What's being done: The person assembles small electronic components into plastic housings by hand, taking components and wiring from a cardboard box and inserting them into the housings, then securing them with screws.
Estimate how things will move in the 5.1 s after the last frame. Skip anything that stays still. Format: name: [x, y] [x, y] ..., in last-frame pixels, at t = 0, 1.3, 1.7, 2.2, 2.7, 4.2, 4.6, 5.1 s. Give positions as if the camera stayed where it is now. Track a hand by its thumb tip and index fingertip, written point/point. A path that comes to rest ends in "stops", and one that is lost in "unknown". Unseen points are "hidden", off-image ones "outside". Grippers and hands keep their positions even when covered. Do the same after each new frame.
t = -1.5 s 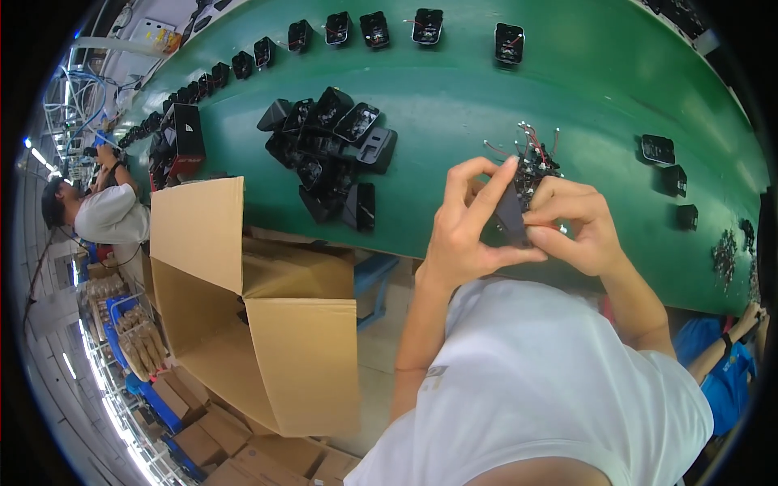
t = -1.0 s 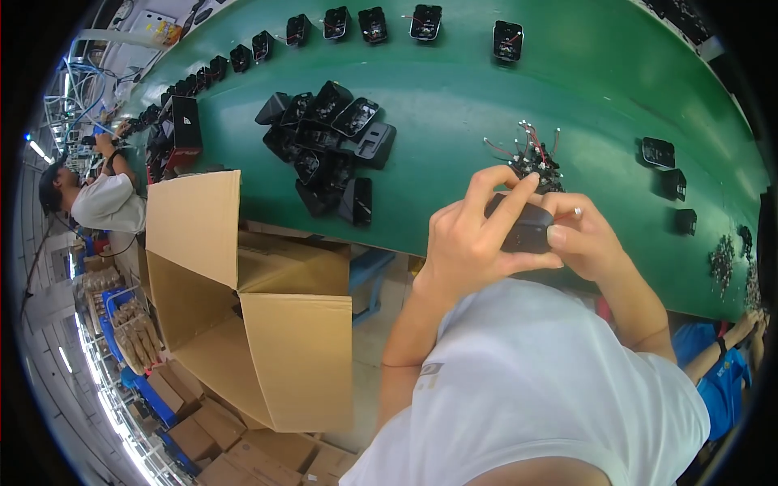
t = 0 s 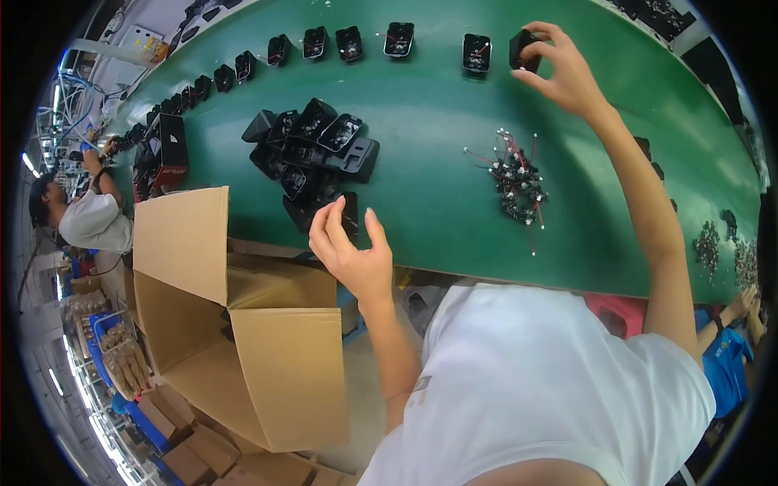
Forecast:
black plastic housing: [524, 51] [471, 44] stops
black plastic housing: [345, 215] [447, 190] [430, 190] [442, 194] [491, 194] [486, 239] [488, 238] [501, 214]
small circuit board with wire: hidden [533, 144] [545, 148] [565, 141] [569, 156] [494, 258] [489, 255] hidden
left hand: [371, 213]/[344, 197] [464, 209]/[445, 197] [452, 206]/[428, 186] [464, 214]/[438, 190] [502, 224]/[469, 177] [413, 198]/[489, 234] [437, 182]/[506, 222] [462, 167]/[521, 216]
right hand: [520, 76]/[528, 64] [537, 157]/[548, 147] [551, 159]/[550, 144] [566, 151]/[570, 140] [573, 165]/[571, 147] [507, 263]/[510, 250] [505, 258]/[506, 245] [506, 262]/[506, 224]

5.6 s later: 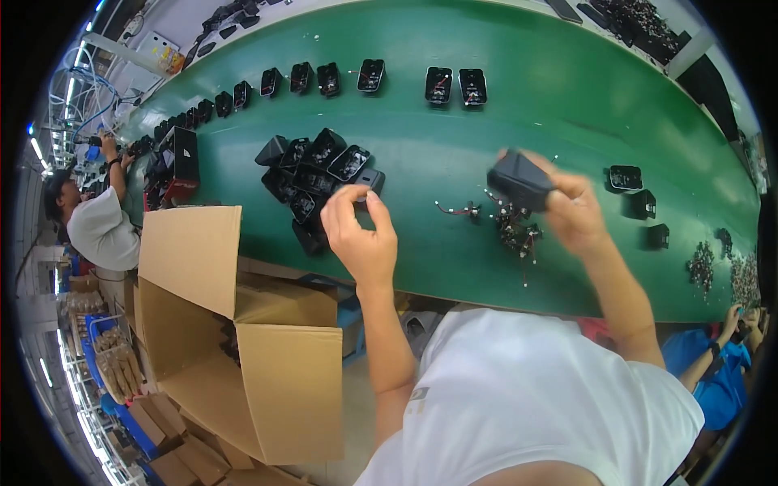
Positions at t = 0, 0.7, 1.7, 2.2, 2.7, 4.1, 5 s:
black plastic housing: [520, 181] [472, 86] stops
black plastic housing: [370, 185] [411, 202] [470, 248] [463, 251] [480, 246] [517, 88] [517, 88]
black plastic housing: hidden [358, 213] [358, 213] [358, 213] [358, 213] [404, 211] [463, 215]
small circuit board with wire: [530, 174] [530, 174] [494, 250] [470, 265] [485, 277] hidden hidden
small circuit board with wire: hidden hidden hidden hidden hidden [525, 208] [544, 181]
left hand: [376, 195]/[367, 188] [420, 211]/[412, 184] [448, 255]/[474, 223] [422, 225]/[469, 232] [430, 213]/[477, 221] [423, 229]/[386, 195] [477, 243]/[452, 191]
right hand: [546, 193]/[519, 167] [573, 145]/[563, 131] [501, 249]/[504, 240] [477, 273]/[483, 262] [486, 283]/[486, 258] [530, 215]/[519, 191] [547, 187]/[547, 177]

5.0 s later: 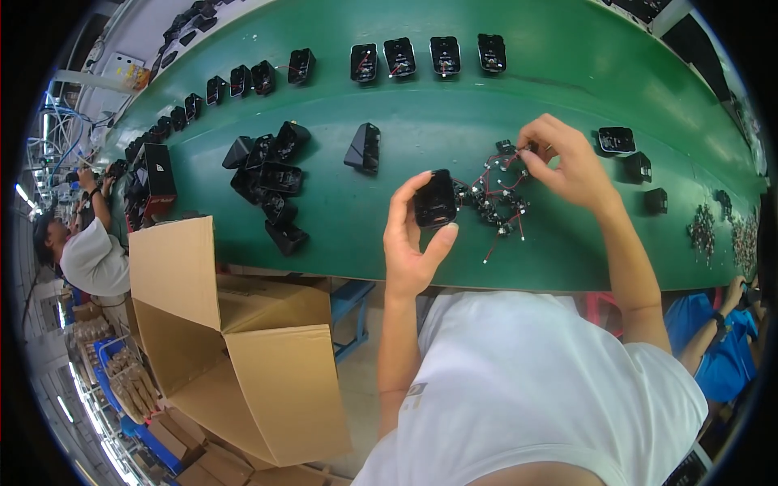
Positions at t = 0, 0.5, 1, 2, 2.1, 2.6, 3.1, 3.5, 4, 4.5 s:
black plastic housing: [434, 199] [470, 200] [479, 221] [517, 208] [512, 197] [524, 154] [499, 48] [507, 58] [494, 53] [494, 53]
black plastic housing: [362, 147] [362, 147] [362, 147] [362, 147] [362, 147] [362, 147] [362, 147] [371, 150] [380, 183] [429, 183]
small circuit board with wire: [525, 151] [516, 177] [484, 243] hidden hidden hidden hidden hidden hidden hidden
small circuit board with wire: [504, 147] [504, 147] [504, 147] [504, 147] [504, 147] [504, 147] [504, 147] [504, 147] [505, 138] [509, 131]
left hand: [455, 227]/[422, 174] [488, 244]/[445, 161] [489, 278]/[461, 173] [538, 248]/[503, 166] [541, 239]/[506, 158] [550, 211]/[505, 144] [355, 140]/[320, 125] [385, 157]/[362, 122] [369, 169]/[369, 146] [462, 202]/[418, 138]
right hand: [529, 157]/[528, 146] [531, 181]/[530, 171] [498, 245]/[500, 240] [547, 203]/[538, 195] [545, 186]/[529, 175] [547, 140]/[535, 121] [499, 71]/[505, 60] [510, 85]/[510, 67] [516, 144]/[503, 129] [514, 137]/[502, 124]

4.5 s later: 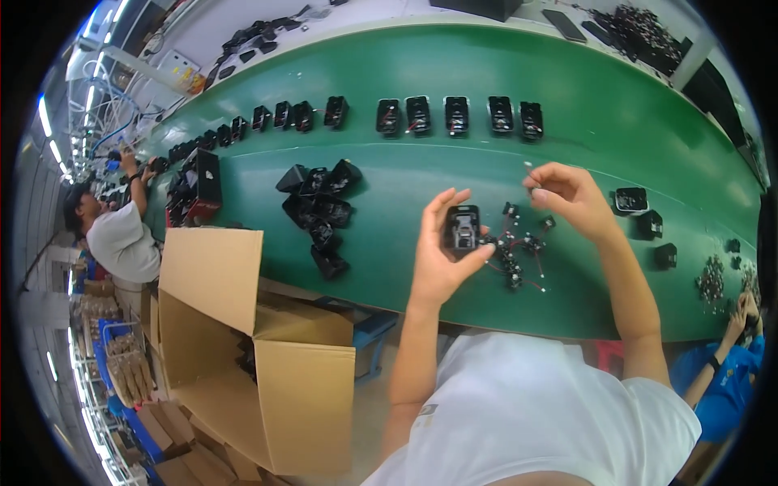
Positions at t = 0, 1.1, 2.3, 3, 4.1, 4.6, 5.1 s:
black plastic housing: [462, 228] [491, 251] [477, 282] [593, 124] [559, 117] stops
black plastic housing: [329, 261] [329, 261] [329, 261] [340, 251] [403, 263] [476, 254] [495, 264]
small circuit board with wire: [534, 190] [514, 224] hidden hidden hidden hidden hidden
small circuit board with wire: [547, 224] [547, 224] [547, 224] [547, 224] [570, 213] [572, 212] [517, 281]
left hand: [488, 248]/[456, 189] [512, 269]/[491, 214] [500, 229]/[492, 189] [357, 255]/[331, 249] [364, 270]/[382, 245] [471, 259]/[463, 214] [477, 287]/[501, 234]
right hand: [537, 195]/[529, 183] [530, 237]/[530, 223] [537, 280]/[530, 242] [588, 139]/[597, 127] [572, 229]/[560, 216] [571, 221]/[571, 213] [511, 285]/[515, 278]

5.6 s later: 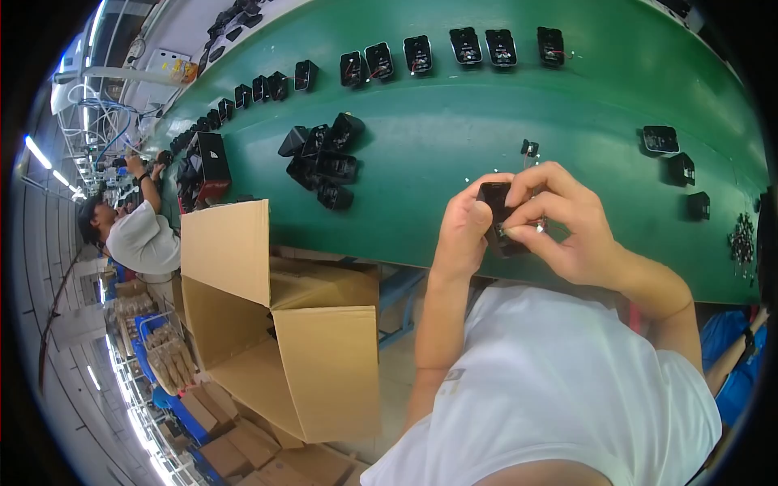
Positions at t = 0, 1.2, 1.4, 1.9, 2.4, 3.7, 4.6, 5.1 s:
black plastic housing: [498, 214] [590, 64] [585, 60] [544, 54] stops
black plastic housing: [334, 196] [329, 195] [338, 202] [429, 196] [455, 191] [485, 225] [485, 248] [473, 237]
small circuit board with wire: [530, 148] [530, 148] [530, 148] [528, 153] [532, 149] [495, 243] [496, 268] [474, 262]
left hand: [475, 216]/[517, 181] [342, 183]/[306, 188] [353, 188]/[320, 190] [447, 209]/[412, 174] [471, 214]/[450, 171] [464, 239]/[483, 170] [470, 263]/[497, 183] [458, 263]/[471, 178]
right hand: [517, 235]/[520, 229] [591, 85]/[594, 69] [588, 80]/[587, 64] [540, 154]/[532, 147] [543, 150]/[539, 143] [517, 234]/[518, 233] [519, 262]/[506, 255] [499, 262]/[492, 254]

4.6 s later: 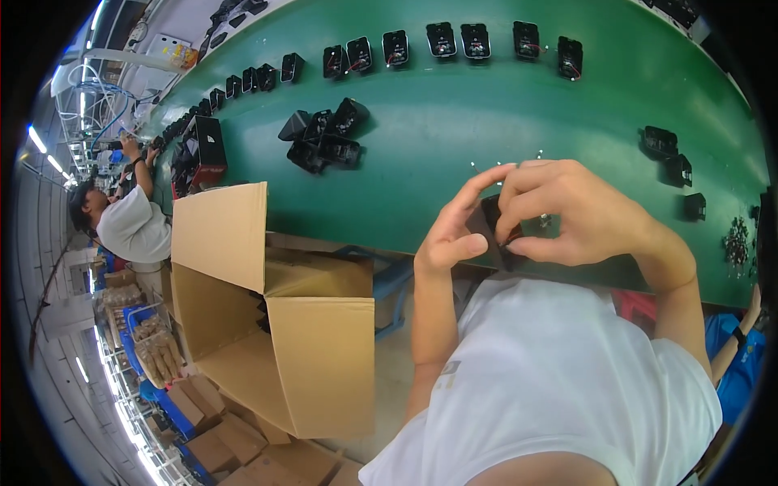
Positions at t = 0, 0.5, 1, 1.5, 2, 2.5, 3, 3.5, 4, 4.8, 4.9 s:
black plastic housing: [491, 231] [478, 216] [457, 209] [572, 55] [585, 53] [573, 54] stops
black plastic housing: [340, 151] [340, 151] [340, 151] [340, 151] [366, 156] [378, 158] [396, 159] [456, 164] [544, 188] [543, 191] [546, 194]
small circuit board with wire: [506, 247] [485, 243] hidden hidden hidden hidden hidden hidden hidden hidden hidden
small circuit board with wire: hidden hidden hidden [560, 180] [560, 180] [560, 180] [558, 183] [577, 159] [572, 193] [545, 213] [548, 215]
left hand: [475, 246]/[502, 171] [464, 246]/[476, 166] [460, 230]/[459, 149] [369, 146]/[316, 142] [387, 161]/[350, 148] [398, 167]/[363, 147] [415, 170]/[377, 149] [472, 190]/[439, 152] [549, 224]/[524, 156] [553, 233]/[521, 152] [554, 235]/[524, 153]
right hand: [524, 247]/[512, 238] [504, 246]/[498, 237] [502, 254]/[493, 228] [574, 83]/[576, 65] [586, 74]/[586, 60] [577, 75]/[572, 59] [570, 201]/[545, 174] [582, 158]/[579, 149] [587, 200]/[583, 186] [561, 216]/[565, 209] [566, 218]/[568, 210]

